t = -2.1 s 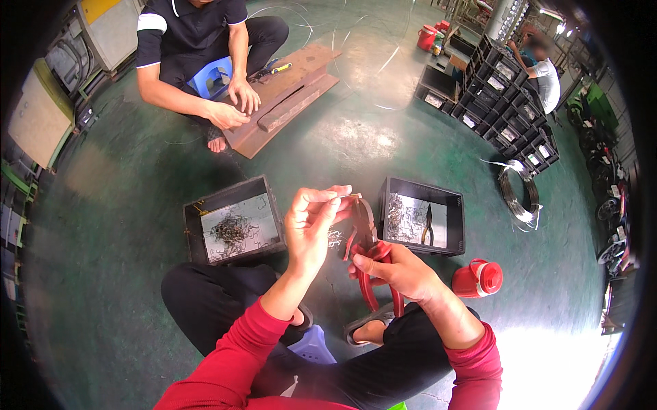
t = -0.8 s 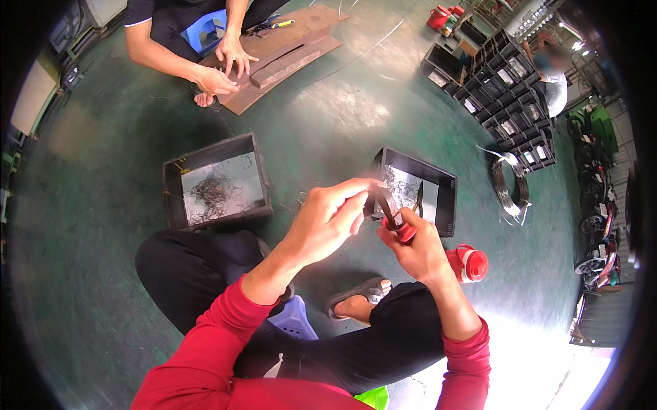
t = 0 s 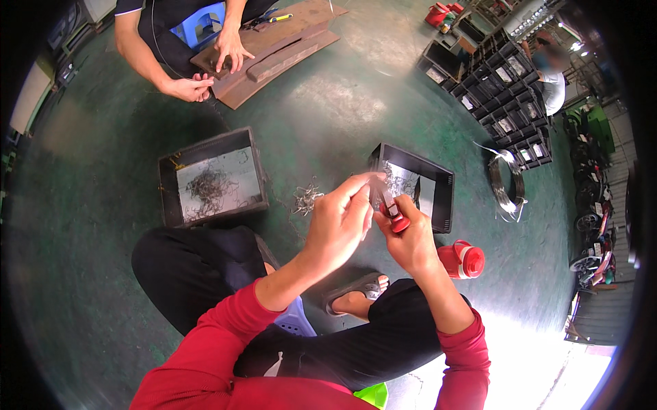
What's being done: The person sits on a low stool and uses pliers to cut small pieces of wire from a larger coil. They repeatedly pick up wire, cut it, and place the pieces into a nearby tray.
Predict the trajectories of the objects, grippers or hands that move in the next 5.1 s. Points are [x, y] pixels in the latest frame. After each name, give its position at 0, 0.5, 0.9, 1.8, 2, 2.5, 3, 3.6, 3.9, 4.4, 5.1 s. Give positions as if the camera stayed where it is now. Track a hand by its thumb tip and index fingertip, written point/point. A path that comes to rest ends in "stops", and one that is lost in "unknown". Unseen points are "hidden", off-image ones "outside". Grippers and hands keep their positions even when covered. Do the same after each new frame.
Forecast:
red-handled diagonal cutters: [394, 215] [413, 216] [385, 229] [402, 216] [403, 214] [434, 211] [474, 234] [479, 243] [476, 245] [472, 254] [473, 246]
short bent wire piece: [375, 177] [362, 184] [354, 163] hidden hidden hidden hidden hidden hidden hidden hidden
left hand: [370, 188]/[382, 178] [357, 178]/[360, 172] [350, 166]/[349, 163] [323, 148]/[339, 148] [313, 140]/[339, 144] [315, 165]/[320, 162] [360, 152]/[362, 148] [303, 169]/[305, 166] [347, 170]/[346, 168] [365, 153]/[360, 152] [287, 194]/[288, 191]
right hand: [377, 216]/[389, 211] [398, 226]/[399, 219] [372, 233]/[363, 234] [386, 221]/[378, 221] [389, 219]/[381, 220] [421, 211]/[412, 211] [463, 231]/[458, 229] [468, 244]/[465, 242] [464, 245]/[464, 246] [460, 258]/[456, 248] [458, 253]/[461, 247]

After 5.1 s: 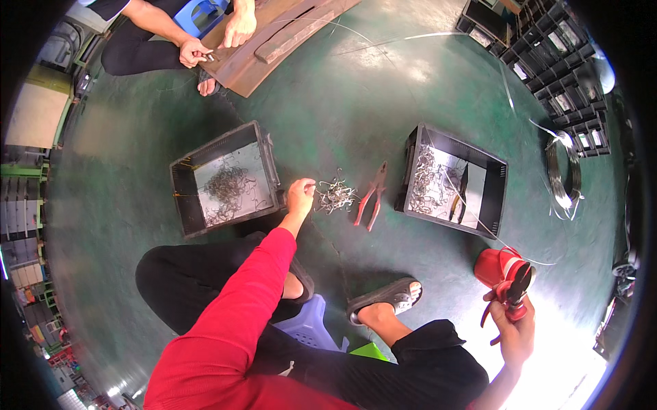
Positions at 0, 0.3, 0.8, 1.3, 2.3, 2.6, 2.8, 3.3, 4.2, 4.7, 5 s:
red-handled diagonal cutters: [512, 297] [505, 299] [488, 302] [437, 266] [370, 299] [376, 296] [387, 289] [393, 277] [390, 285] [387, 289] [387, 291]
short bent wire piece: hidden hidden hidden [344, 186] [329, 228] [331, 230] [336, 231] [346, 228] [347, 236] stops
left hand: [314, 186]/[314, 183] [335, 182]/[329, 180] [333, 186]/[327, 186] [339, 192]/[343, 189] [306, 229]/[299, 221] [308, 236]/[301, 228] [319, 236]/[314, 221] [328, 247]/[350, 228] [329, 251]/[354, 238] [330, 256]/[357, 243] [332, 257]/[359, 247]
right hand: [491, 305]/[498, 293] [483, 306]/[491, 294] [469, 312]/[478, 299] [417, 294]/[436, 272] [342, 313]/[338, 301] [344, 312]/[342, 297] [354, 305]/[356, 295] [371, 298]/[386, 279] [365, 307]/[383, 290] [362, 306]/[377, 290] [363, 308]/[376, 291]

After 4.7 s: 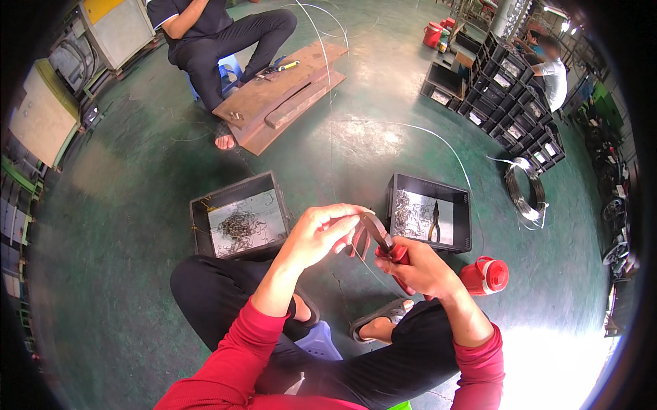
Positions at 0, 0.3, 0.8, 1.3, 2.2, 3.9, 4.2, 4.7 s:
red-handled diagonal cutters: [390, 249] [391, 250] [396, 242] [394, 236] [394, 235] [396, 242] [393, 237] [384, 245]
short bent wire piece: [362, 213] [363, 213] [370, 212] [372, 208] [368, 211] [364, 209] [361, 210] [333, 188]
left hand: [355, 219]/[368, 214] [356, 220]/[370, 216] [360, 221]/[372, 212] [361, 217]/[372, 211] [363, 219]/[372, 211] [339, 205]/[347, 191] [349, 217]/[354, 205] [328, 189]/[331, 183]
right hand: [376, 260]/[383, 256] [377, 262]/[383, 257] [384, 254]/[394, 248] [380, 245]/[393, 239] [383, 238]/[395, 232] [383, 254]/[388, 247] [387, 245]/[397, 235] [367, 253]/[366, 249]

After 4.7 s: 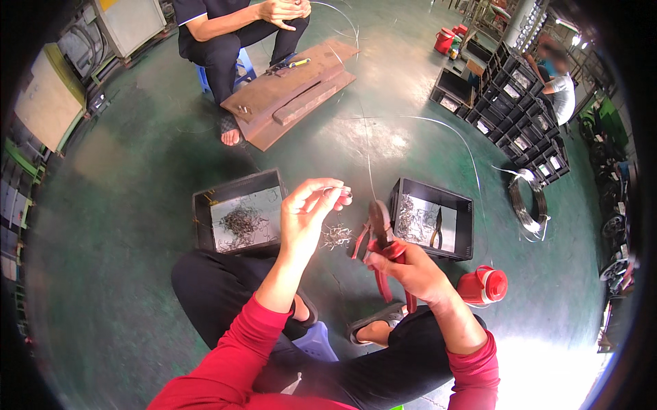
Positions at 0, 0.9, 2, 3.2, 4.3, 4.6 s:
red-handled diagonal cutters: [388, 250] [368, 249] [551, 297] [485, 273] [470, 403] outside
red and black combination pliers: [360, 239] [360, 239] [362, 232] [359, 229] [352, 221] [358, 227]
left hand: [335, 192]/[340, 185] [338, 199]/[341, 191] [358, 257]/[356, 227] [357, 246]/[358, 235] [353, 238]/[355, 229] [360, 242]/[362, 230]
right hand: [371, 258]/[370, 253] [349, 253]/[345, 258] [560, 288]/[551, 288] [483, 262]/[481, 267] [481, 396]/[474, 397] [481, 406]/[478, 408]

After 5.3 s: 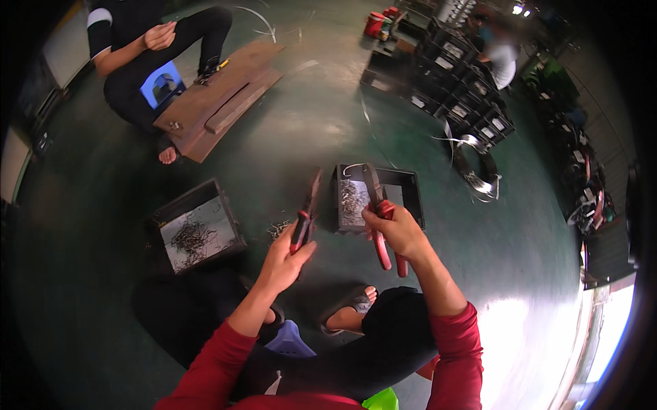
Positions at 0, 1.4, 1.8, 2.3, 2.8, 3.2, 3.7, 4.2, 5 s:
red-handled diagonal cutters: [381, 212] [351, 214] [355, 212] [358, 221] [404, 212] [415, 216] [411, 221] [370, 230] [356, 230]
red and black combination pliers: [306, 216] [302, 221] [302, 224] [301, 220] [309, 271] [303, 282] stops
short bent wire piece: [353, 166] [324, 173] [326, 174] [339, 177] hidden hidden hidden hidden hidden
short bent wire piece: hidden hidden hidden hidden hidden hidden [288, 217] [328, 183] [335, 193]
left hand: [316, 245]/[312, 223] [311, 251]/[302, 226] [312, 252]/[313, 233] [310, 250]/[302, 226] [306, 288]/[302, 266] [299, 255]/[295, 245] [286, 214]/[283, 210] [320, 194]/[321, 190] [320, 208]/[321, 203]
right hand: [366, 212]/[372, 227] [336, 214]/[349, 219] [342, 214]/[360, 212] [343, 216]/[349, 223] [395, 199]/[394, 205] [408, 208]/[404, 212] [404, 219]/[400, 221] [357, 236]/[357, 233] [345, 240]/[353, 238]

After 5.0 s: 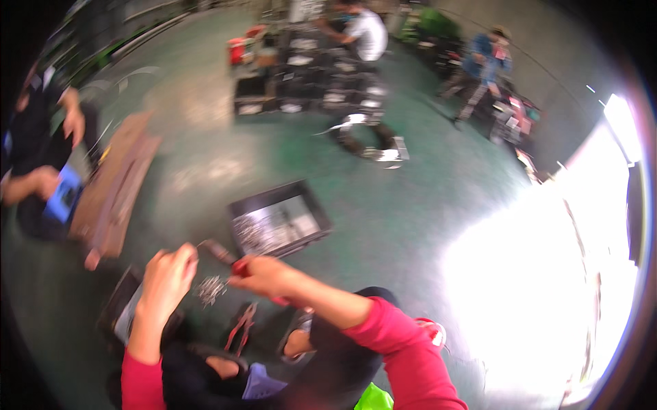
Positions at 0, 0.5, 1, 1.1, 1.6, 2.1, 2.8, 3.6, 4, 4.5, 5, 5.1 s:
red-handled diagonal cutters: [238, 266] [237, 266] [248, 269] [250, 269] [251, 270] [253, 271] [250, 275] [230, 282] [233, 282] [232, 288] [244, 283] [245, 282]
short bent wire piece: [200, 243] [200, 247] [203, 249] [205, 248] [209, 250] hidden hidden [185, 264] [188, 263] [190, 267] [209, 276] [209, 276]
left hand: [192, 263]/[188, 259] [193, 264]/[191, 261] [189, 269]/[185, 266] [191, 270]/[187, 266] [193, 271]/[190, 266] [198, 255]/[200, 238] [215, 270]/[222, 258] [175, 267]/[187, 263] [180, 268]/[189, 261] [182, 272]/[194, 266] [208, 284]/[202, 265] [210, 285]/[203, 269]
right hand: [231, 281]/[242, 274] [234, 283]/[248, 269] [242, 285]/[255, 273] [242, 285]/[255, 274] [243, 285]/[259, 276] [252, 285]/[259, 280] [250, 294]/[264, 278] [224, 299]/[233, 294] [225, 299]/[234, 297] [226, 304]/[233, 302] [231, 298]/[241, 289] [232, 297]/[240, 288]

